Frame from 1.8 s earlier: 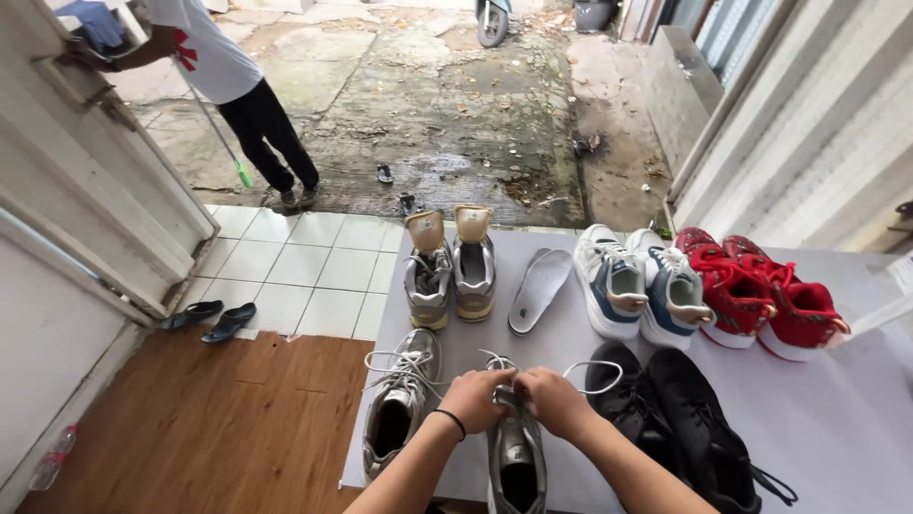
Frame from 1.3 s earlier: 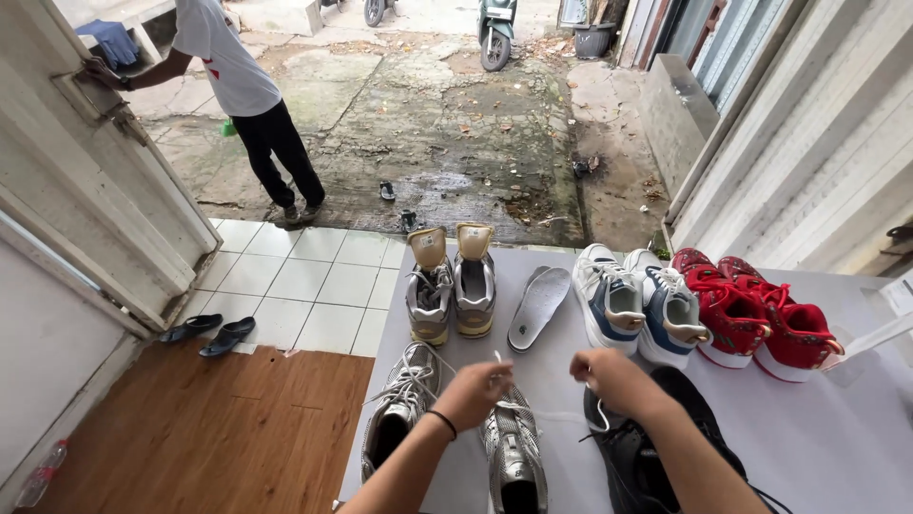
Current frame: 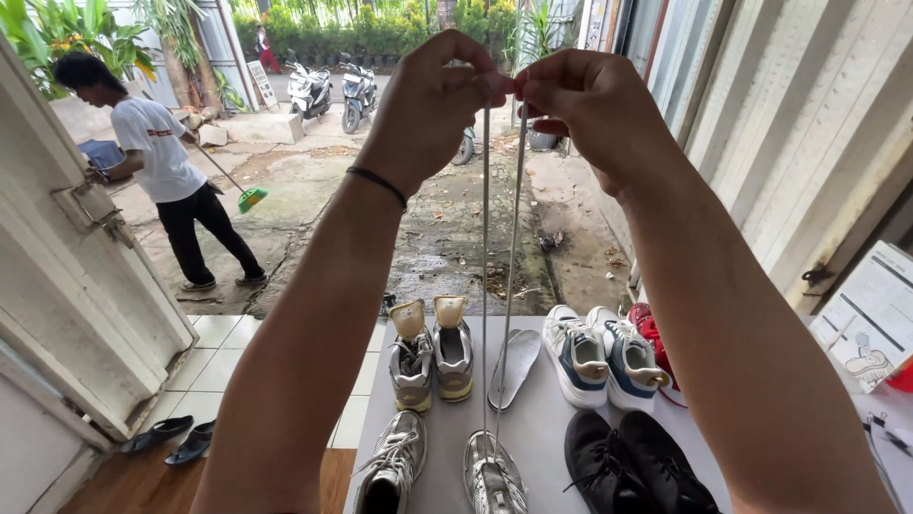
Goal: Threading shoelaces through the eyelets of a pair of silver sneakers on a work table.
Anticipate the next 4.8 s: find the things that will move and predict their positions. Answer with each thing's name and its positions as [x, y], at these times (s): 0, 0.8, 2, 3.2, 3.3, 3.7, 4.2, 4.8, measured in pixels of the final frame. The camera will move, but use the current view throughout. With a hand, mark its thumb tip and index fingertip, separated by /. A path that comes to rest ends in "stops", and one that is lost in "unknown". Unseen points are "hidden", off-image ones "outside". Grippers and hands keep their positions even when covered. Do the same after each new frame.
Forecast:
white shoelace: [499, 278] [489, 248] [490, 248] [489, 258] [486, 264] [485, 263] [484, 262] [483, 298]
left hand: [503, 82]/[491, 77] [496, 70]/[499, 52] [501, 55]/[505, 36] [489, 61]/[495, 49] [485, 70]/[489, 66] [497, 72]/[497, 67] [489, 67]/[495, 63] [472, 142]/[477, 147]
right hand: [526, 93]/[519, 86] [504, 69]/[508, 44] [507, 52]/[528, 19] [496, 93]/[496, 91] [490, 96]/[490, 93] [491, 97]/[492, 92] [490, 98]/[492, 96] [538, 168]/[533, 162]

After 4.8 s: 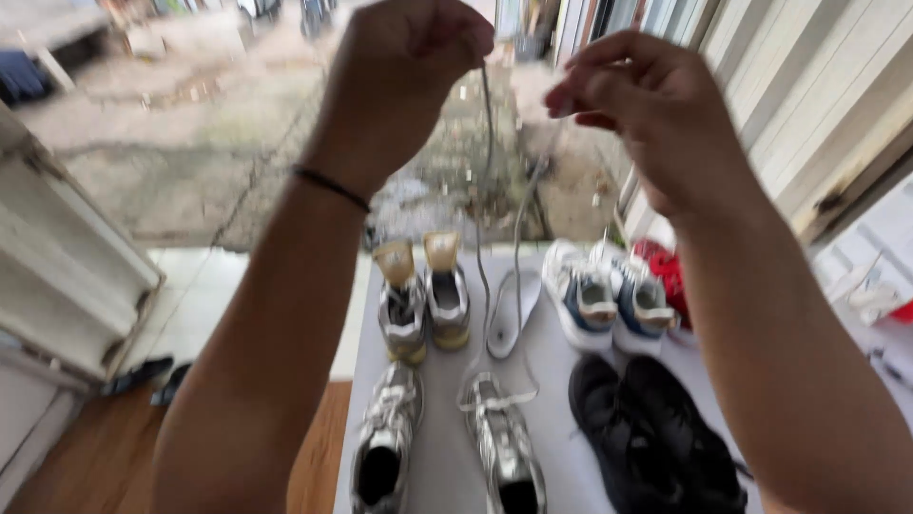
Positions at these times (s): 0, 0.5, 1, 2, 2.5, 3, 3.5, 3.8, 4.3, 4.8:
silver mesh sneaker: [502, 445] [502, 445] [521, 381] [500, 398] [503, 436] [498, 447] [497, 452] [498, 454] [497, 465] [501, 474]
white shoelace: [499, 271] [516, 425] [510, 423] [503, 420] [506, 439] [483, 446] [480, 440] stops
left hand: [483, 36]/[491, 44] [505, 427]/[505, 422] [509, 437]/[508, 437] [511, 433]/[508, 431] [500, 458]/[498, 464] outside/[486, 478] [465, 453]/[468, 451] [463, 454]/[466, 450] [475, 445]/[480, 439] [487, 459]/[477, 444]
right hand: [580, 79]/[572, 69] [543, 438]/[536, 430] [525, 424]/[520, 423] [516, 417]/[514, 421] [521, 455]/[516, 434] [504, 460]/[492, 464] [488, 461]/[485, 449] [483, 460]/[485, 447] [482, 455]/[494, 455] [482, 455]/[488, 451]

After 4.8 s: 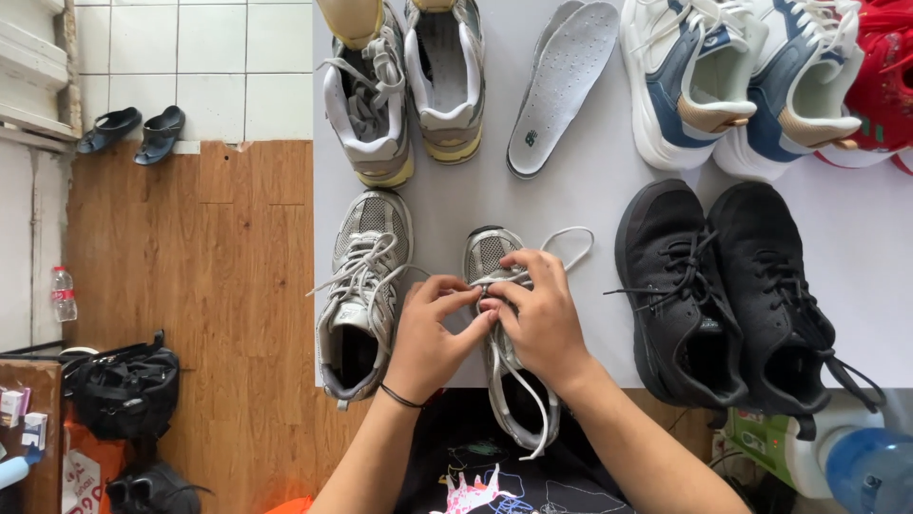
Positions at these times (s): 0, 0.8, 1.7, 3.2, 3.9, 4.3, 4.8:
silver mesh sneaker: [509, 343] [523, 329] [513, 334] [519, 342] [513, 389] stops
white shoelace: [492, 283] [509, 303] [518, 330] [528, 334] [517, 284] [512, 300] [513, 298]
left hand: [493, 316]/[483, 293] [488, 315]/[495, 289] [477, 344]/[499, 320] [514, 253]/[503, 261] [527, 202]/[528, 182] [534, 199]/[536, 185] [540, 208]/[543, 194]
right hand: [487, 300]/[495, 293] [524, 399]/[536, 402] [539, 428]/[534, 419] outside [546, 180]/[553, 147] [549, 196]/[550, 178] [548, 199]/[557, 179]

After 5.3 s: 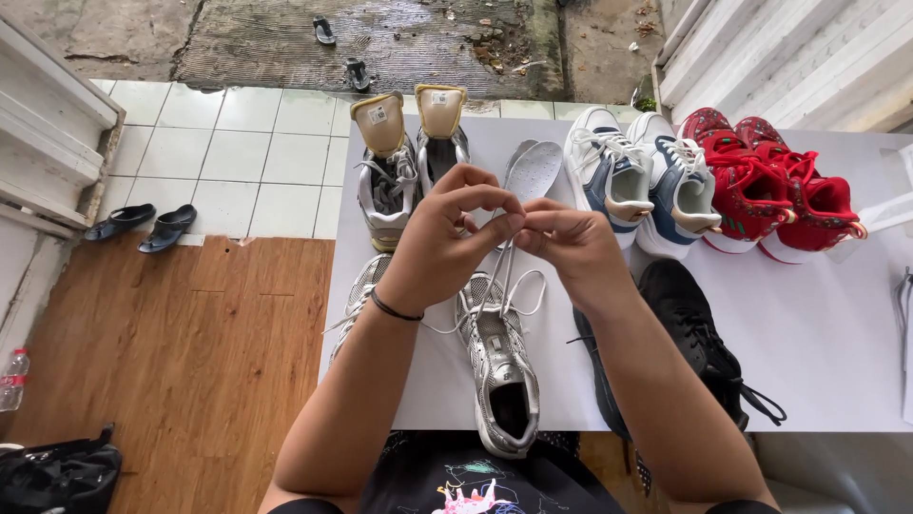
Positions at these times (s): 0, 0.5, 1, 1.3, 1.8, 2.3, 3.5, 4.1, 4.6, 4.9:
silver mesh sneaker: [498, 366] [500, 375] [504, 376] [501, 376] [500, 377] [501, 379] [505, 377] [509, 377] [515, 349] [521, 354]
white shoelace: [499, 281] [506, 341] [499, 331] [497, 327] [498, 325] [502, 343] [512, 344] [516, 349] [524, 354] [529, 347]
left hand: [516, 218]/[517, 212] [485, 286]/[497, 289] [495, 290]/[499, 287] [493, 289]/[496, 287] [495, 289]/[498, 287] [495, 292]/[498, 288] [487, 297]/[503, 290] [493, 294]/[509, 288] [513, 336]/[536, 340] [533, 349]/[518, 336]
right hand: [508, 237]/[505, 226] [525, 435]/[502, 439] unknown

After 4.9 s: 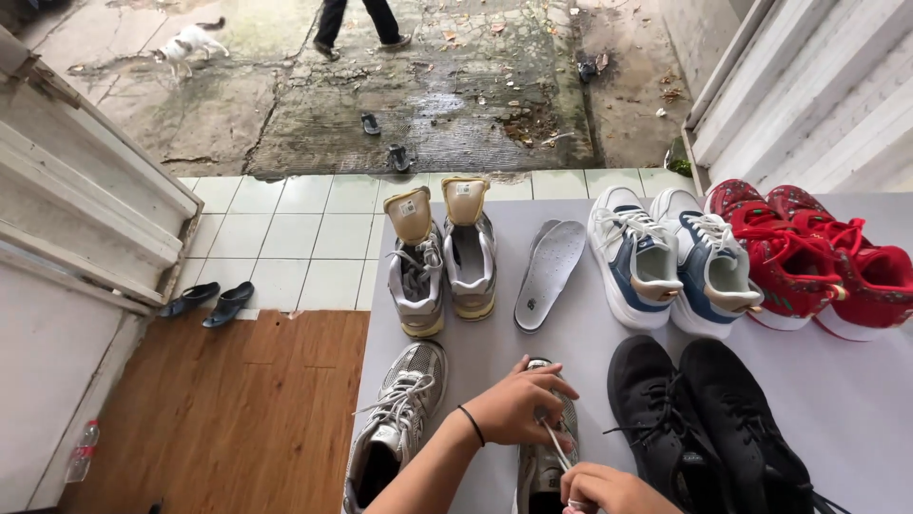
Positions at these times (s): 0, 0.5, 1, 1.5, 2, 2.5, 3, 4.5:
silver mesh sneaker: [546, 450] [541, 461] [530, 448] [516, 454] [510, 464] [496, 472] [495, 481] [519, 458]
white shoelace: [555, 443] [555, 423] [412, 410] [330, 435] [310, 420] [314, 413] [291, 426] [501, 409]
left hand: [559, 445]/[543, 430] [570, 434]/[539, 431] [255, 364]/[266, 401] [98, 445]/[106, 437] [105, 410]/[96, 407] [114, 394]/[103, 391] [32, 411]/[28, 411] [473, 433]/[478, 428]
right hand: [561, 507]/[586, 512] [594, 416]/[587, 418] [547, 444]/[548, 417] [540, 445]/[544, 419] [541, 446]/[548, 426] [534, 446]/[541, 426] [533, 455]/[536, 430] [519, 444]/[510, 444]

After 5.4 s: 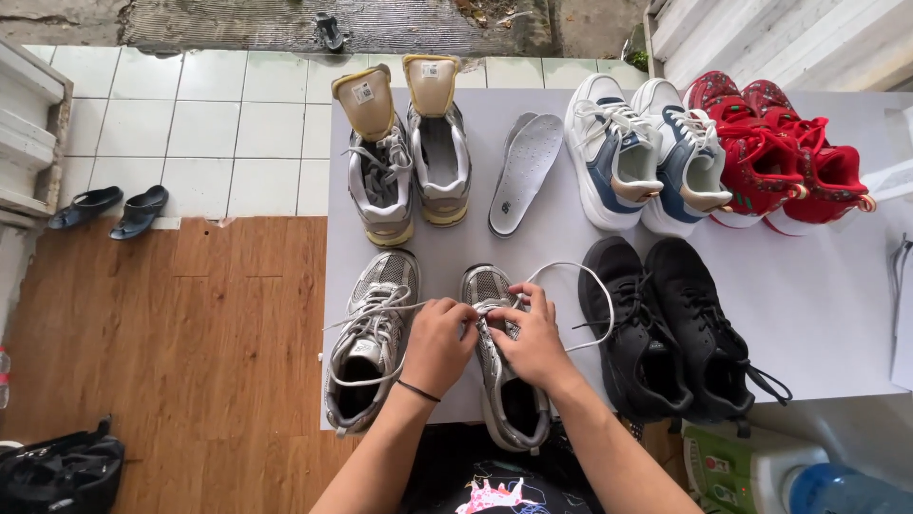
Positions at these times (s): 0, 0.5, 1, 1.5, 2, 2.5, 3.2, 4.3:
silver mesh sneaker: [504, 358] [503, 357] [507, 356] [513, 366] [514, 374] [508, 369] [515, 368] [518, 356]
white shoelace: [485, 311] [487, 313] [487, 314] [484, 325] [497, 337] [580, 369] [516, 325] [535, 336]
left hand: [471, 323]/[474, 321] [479, 322]/[477, 322] [490, 336]/[485, 325] [498, 343]/[466, 321] [488, 356]/[474, 323] [484, 349]/[481, 322] [495, 349]/[495, 311] [501, 323]/[491, 307]
right hand: [490, 334]/[489, 321] [490, 333]/[492, 324] [497, 332]/[494, 330] [496, 341]/[498, 346] [518, 360]/[526, 362] [757, 450]/[763, 459] [523, 339]/[529, 340] [566, 357]/[580, 368]

